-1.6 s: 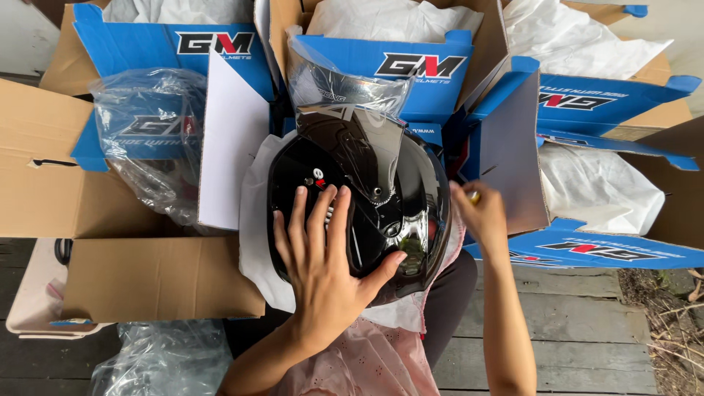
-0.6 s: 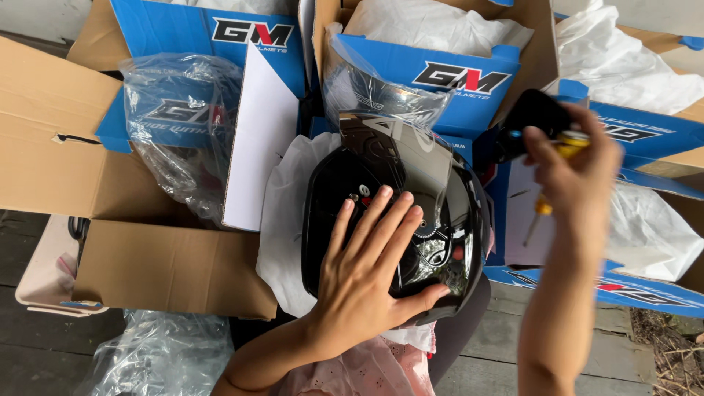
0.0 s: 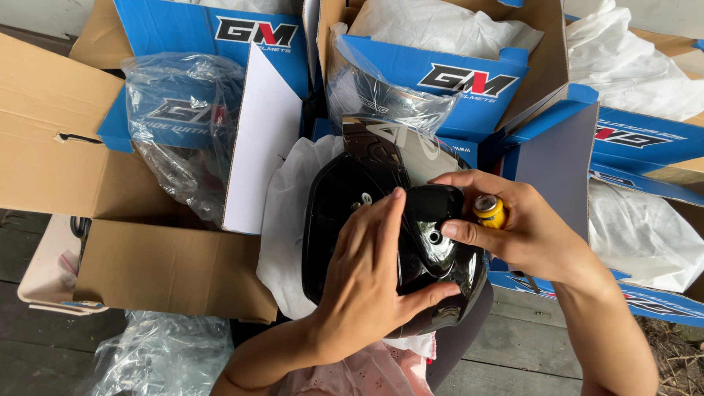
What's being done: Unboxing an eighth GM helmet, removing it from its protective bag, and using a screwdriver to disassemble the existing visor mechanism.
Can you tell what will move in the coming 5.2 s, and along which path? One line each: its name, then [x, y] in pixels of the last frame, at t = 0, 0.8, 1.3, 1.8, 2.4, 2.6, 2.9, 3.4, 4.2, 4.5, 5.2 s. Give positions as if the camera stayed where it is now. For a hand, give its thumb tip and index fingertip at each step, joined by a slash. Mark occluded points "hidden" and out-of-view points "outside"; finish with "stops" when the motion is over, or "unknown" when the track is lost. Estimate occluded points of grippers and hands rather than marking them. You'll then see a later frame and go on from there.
glossy black helmet: [394, 233] [397, 234] [394, 226] [396, 225] [389, 206] [386, 207] [388, 207] [389, 208] [394, 216] [403, 217] [399, 221]
yellow-handled screwdriver: [489, 211] [487, 245] [489, 253] [487, 270] [472, 270] [466, 276] [464, 278] [463, 283] [479, 277] [515, 193] [485, 190]
black visor side cover: [432, 225] [429, 234] [435, 234] [435, 245] [425, 244] [419, 248] [418, 249] [420, 252] [421, 242] stops
left hand: [460, 296]/[401, 199] [398, 177]/[360, 139] [412, 158]/[358, 153] [417, 172]/[362, 163] [412, 169]/[365, 140] [406, 178]/[354, 146] [408, 183]/[347, 153] [407, 185]/[353, 151] [447, 296]/[435, 244] [441, 301]/[433, 246] [447, 296]/[433, 244]
right hand: [446, 236]/[433, 194] [444, 275]/[442, 190] [445, 295]/[447, 193] [447, 305]/[450, 203] [433, 298]/[447, 205] [425, 299]/[438, 207] [425, 301]/[440, 211] [423, 302]/[440, 213] [439, 295]/[442, 209] [494, 202]/[500, 190] [478, 200]/[478, 201]

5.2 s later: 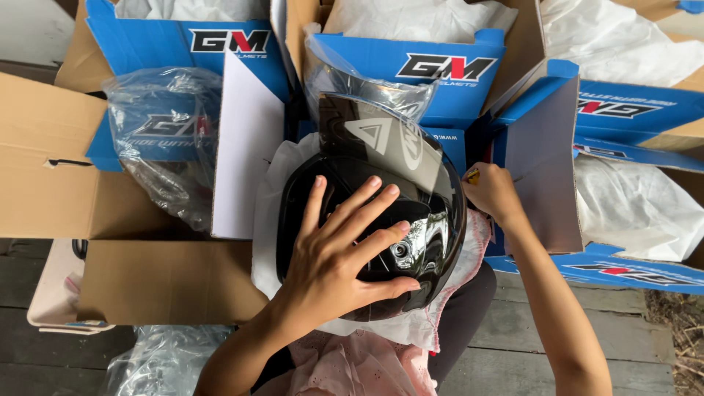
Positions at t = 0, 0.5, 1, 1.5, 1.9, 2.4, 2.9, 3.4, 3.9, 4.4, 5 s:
glossy black helmet: [372, 215] [356, 215] [356, 215] [355, 215] [357, 219] [367, 221] [367, 220] [367, 218] [368, 221] [374, 221] [373, 222]
yellow-handled screwdriver: [472, 176] [460, 258] [445, 250] [448, 246] [549, 264] [511, 279] [501, 326] [526, 318] [538, 284] [528, 279] [526, 298]
black visor side cover: [400, 236] [397, 238] [397, 238] [397, 238] [398, 243] [410, 243] [411, 241] [411, 238] [412, 243] [420, 239] [420, 239]
small silver screw: hidden hidden hidden hidden [402, 255] [403, 265] [398, 267] [410, 254] [413, 259] stops
left hand: [424, 285]/[407, 235] [415, 285]/[401, 238] [418, 284]/[403, 233] [422, 285]/[408, 229] [422, 287]/[410, 237] [431, 286]/[417, 237] [434, 285]/[419, 236] [433, 282]/[421, 234] [435, 282]/[422, 234] [441, 281]/[427, 236] [443, 281]/[426, 235]
right hand: [465, 186]/[466, 187] [420, 267]/[415, 266] [407, 254]/[414, 242] [406, 253]/[427, 239] [532, 226]/[531, 245] [679, 306]/[622, 309] outside/[594, 384] [515, 379]/[571, 300] [526, 294]/[571, 258] [519, 310]/[574, 278] [532, 353]/[554, 310]

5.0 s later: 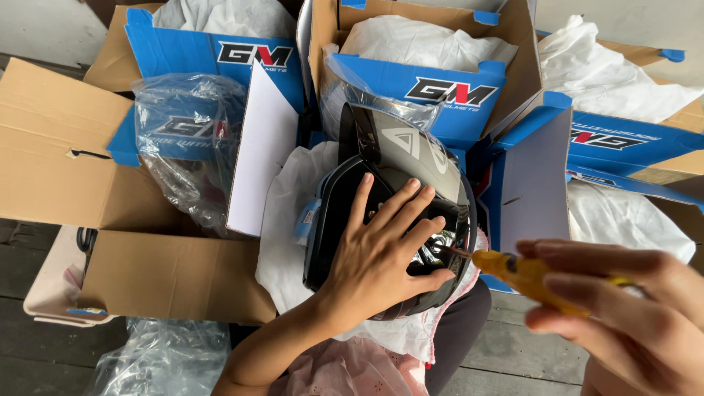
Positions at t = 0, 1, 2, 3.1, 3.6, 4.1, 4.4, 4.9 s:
yellow-handled screwdriver: [533, 277] [549, 255] [547, 251] [543, 257] [542, 273] [547, 261] [544, 274] [539, 273]
right hand: [538, 327]/[559, 285] [580, 281]/[558, 235] [516, 261]/[585, 229] [545, 315]/[554, 267] [575, 316]/[560, 307] [577, 287]/[558, 254] [511, 286]/[558, 269] [536, 321]/[549, 261]

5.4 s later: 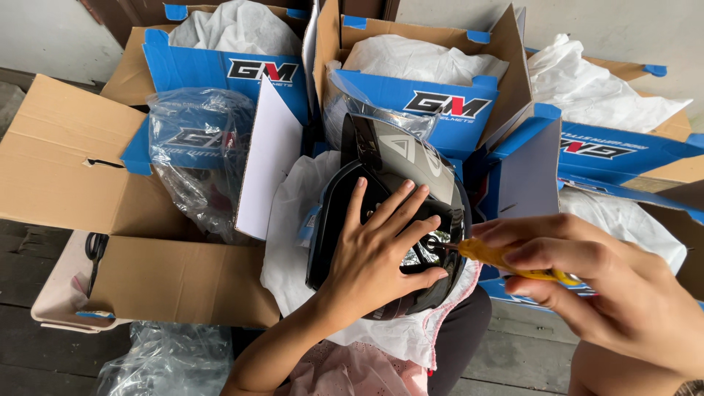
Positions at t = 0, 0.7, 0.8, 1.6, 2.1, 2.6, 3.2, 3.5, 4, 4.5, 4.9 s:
glossy black helmet: [387, 222] [388, 225] [389, 223] [389, 225] [391, 224] [388, 224] [390, 224] [391, 229] stops
yellow-handled screwdriver: [508, 257] [515, 255] [528, 253] [512, 256] [510, 266] [514, 258] [518, 265] [520, 262] [579, 256] [492, 174] [455, 189]
black visor side cover: [428, 233] [428, 235] [429, 233] [427, 234] [430, 234] [427, 234] [427, 233] [426, 237] [423, 243] [413, 236] [414, 235]
left hand: [446, 274]/[439, 228] [447, 276]/[438, 229] [447, 275]/[438, 229] [449, 276]/[439, 229] [450, 275]/[438, 229] [451, 275]/[436, 230] [456, 278]/[436, 229] [457, 281]/[437, 231] [453, 285]/[436, 236] [439, 281]/[421, 233] [439, 278]/[422, 232]
right hand: [519, 305]/[517, 264] [502, 271]/[532, 239] [495, 250]/[557, 242] [540, 289]/[515, 241] [498, 301]/[526, 264] [489, 281]/[547, 241] [491, 279]/[553, 260] [495, 270]/[554, 252] [576, 262]/[656, 254] [490, 184]/[510, 205] [453, 194]/[463, 208]

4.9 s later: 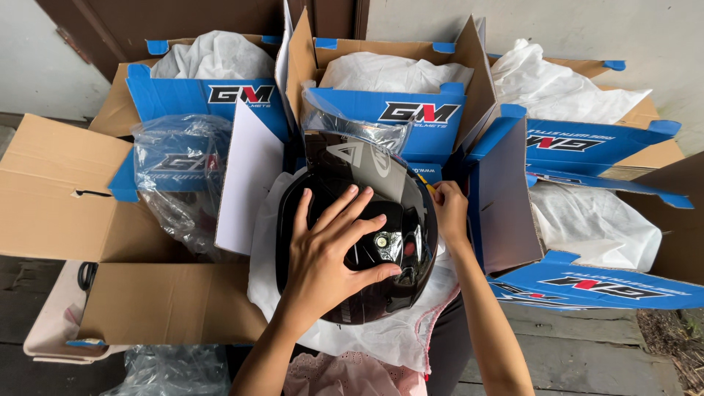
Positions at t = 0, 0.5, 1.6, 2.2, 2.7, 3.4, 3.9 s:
glossy black helmet: [356, 231] [342, 229] [374, 253] [454, 267] [503, 240] [417, 237] [396, 237]
black visor side cover: [377, 233] [370, 234] [316, 272] [388, 192] [440, 167] hidden hidden
small silver screw: [382, 242] [382, 242] [312, 284] hidden hidden hidden hidden
white drawstring helmet bag: [264, 270] [264, 270] [264, 270] [264, 270] [292, 268] [211, 237] [221, 232]
left hand: [403, 272]/[384, 230] [375, 239]/[382, 226] [256, 271]/[280, 252] [329, 259]/[358, 251] [345, 288]/[352, 286] [113, 314]/[115, 315] [173, 298]/[130, 325]
right hand: [429, 195]/[439, 207] [424, 240]/[420, 210] [450, 279]/[443, 259] [459, 308]/[474, 294] [468, 285]/[485, 267] [498, 276]/[498, 262] [477, 222]/[466, 225]

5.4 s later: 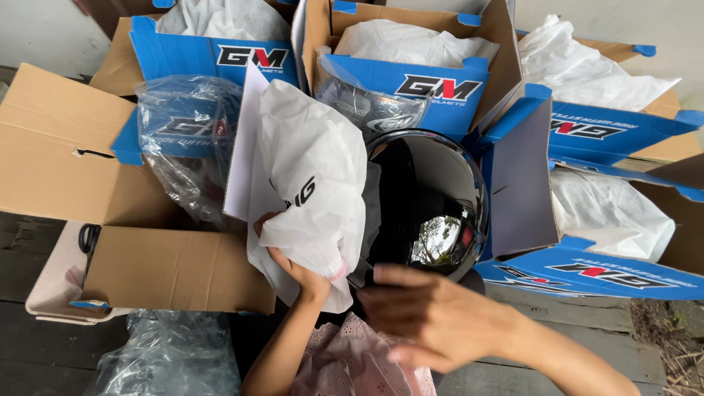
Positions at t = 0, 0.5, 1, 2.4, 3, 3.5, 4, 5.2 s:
white drawstring helmet bag: [308, 192] [320, 194] [283, 203] [308, 167] [316, 208] [309, 184] [272, 195] [248, 197]
white foam wrapping sheet: hidden hidden hidden [437, 118] [401, 107] [455, 60] [582, 62] [436, 172]
left hand: [279, 245]/[283, 226] [286, 244]/[275, 221] [230, 211]/[247, 208] [348, 176]/[381, 86] [277, 135]/[280, 122] [264, 149]/[285, 136] [321, 168]/[333, 125] [333, 162]/[299, 123]
right hand: [395, 354]/[374, 314] [392, 369]/[381, 304] [333, 256]/[323, 192] [385, 123]/[364, 99] [383, 129]/[371, 103] [495, 83]/[503, 88] [700, 52]/outside [488, 273]/[454, 252]

